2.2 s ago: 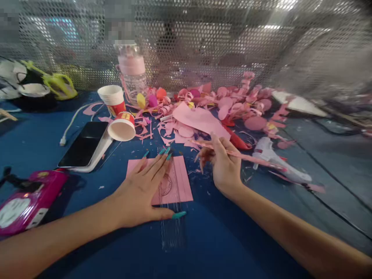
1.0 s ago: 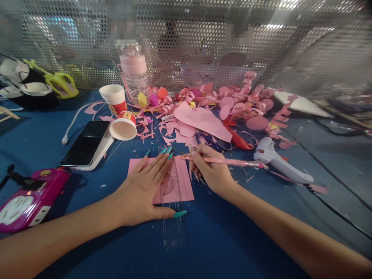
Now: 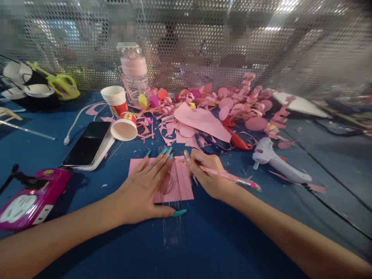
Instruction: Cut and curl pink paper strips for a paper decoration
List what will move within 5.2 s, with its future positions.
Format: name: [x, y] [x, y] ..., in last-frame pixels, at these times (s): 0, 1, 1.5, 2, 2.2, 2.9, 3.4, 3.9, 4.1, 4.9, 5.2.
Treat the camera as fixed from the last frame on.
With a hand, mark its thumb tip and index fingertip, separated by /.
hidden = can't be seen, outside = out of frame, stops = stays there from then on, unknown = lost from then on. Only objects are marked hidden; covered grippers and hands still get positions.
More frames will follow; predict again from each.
pink pencil: [220, 174] [256, 222] [276, 218] [216, 171] [210, 176] [212, 177] [227, 170] [235, 166] stops
right hand: [187, 157]/[193, 171] [196, 199]/[217, 214] [199, 193]/[217, 210] [186, 156]/[187, 155] [180, 163]/[186, 158] [180, 159]/[191, 161] [201, 145]/[195, 153] [208, 142]/[199, 153] stops

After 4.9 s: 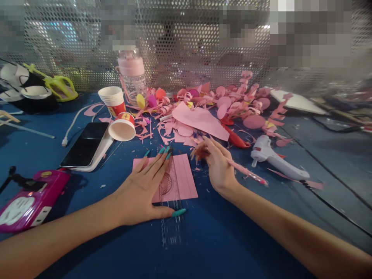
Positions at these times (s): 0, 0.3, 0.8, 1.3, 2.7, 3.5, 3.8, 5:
pink pencil: [234, 164] [234, 163] [235, 164] [235, 164] [239, 164] [240, 164] [240, 164] [214, 164]
right hand: [207, 139]/[199, 151] [206, 139]/[198, 151] [207, 140]/[198, 150] [208, 140]/[198, 151] [210, 138]/[200, 150] [211, 138]/[200, 150] [211, 138]/[200, 151] [179, 155]/[187, 163]

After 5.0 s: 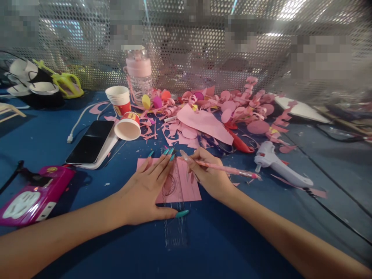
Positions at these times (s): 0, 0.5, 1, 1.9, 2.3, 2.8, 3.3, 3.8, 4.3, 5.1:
pink pencil: [219, 167] [222, 177] [239, 188] [225, 166] [219, 172] [215, 176] [229, 168] [241, 162] stops
right hand: [185, 158]/[192, 166] [186, 162]/[199, 174] [187, 181]/[211, 192] [198, 150]/[196, 156] [187, 161]/[192, 153] [189, 159]/[196, 155] [206, 143]/[204, 143] [211, 141]/[201, 146] stops

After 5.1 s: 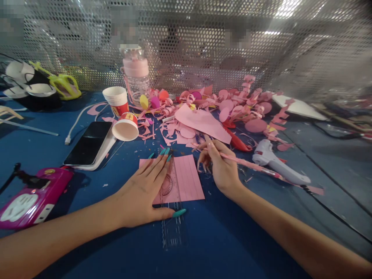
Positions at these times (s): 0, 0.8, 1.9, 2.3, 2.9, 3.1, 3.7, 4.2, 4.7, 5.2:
pink pencil: [241, 161] [216, 167] [241, 191] [227, 170] [215, 179] [216, 175] [214, 179] [211, 177] [226, 168] [230, 172]
right hand: [207, 140]/[198, 148] [183, 156]/[186, 163] [184, 194]/[207, 211] [199, 145]/[196, 151] [183, 160]/[195, 159] [185, 160]/[197, 160] [188, 158]/[200, 161] [190, 156]/[199, 159] [208, 142]/[206, 149] [212, 141]/[206, 151]

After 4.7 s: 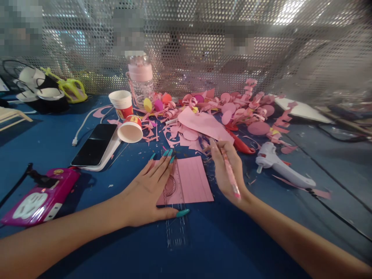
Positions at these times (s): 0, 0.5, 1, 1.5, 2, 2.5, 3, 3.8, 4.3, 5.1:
pink pencil: [230, 170] [233, 174] [233, 174] [232, 174] [233, 175] [232, 172] [235, 170] [240, 169] [239, 169] [219, 170]
right hand: [212, 144]/[210, 151] [215, 143]/[209, 153] [212, 144]/[208, 154] [212, 144]/[208, 155] [212, 144]/[207, 155] [199, 150]/[196, 153] [203, 148]/[203, 161] [207, 147]/[203, 159] [206, 147]/[203, 159] [189, 156]/[195, 169]

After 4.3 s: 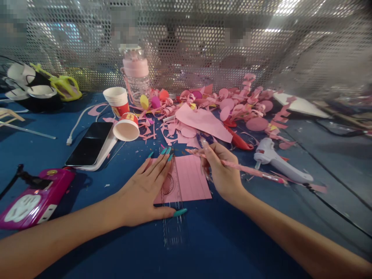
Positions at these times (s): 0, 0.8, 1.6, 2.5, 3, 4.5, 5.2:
pink pencil: [237, 166] [217, 167] [238, 197] [219, 169] [216, 163] [211, 177] [208, 175]
right hand: [203, 144]/[201, 156] [186, 153]/[193, 167] [187, 172]/[203, 193] [196, 151]/[195, 152] [197, 152]/[205, 151] [198, 159]/[202, 160] [194, 158]/[203, 159]

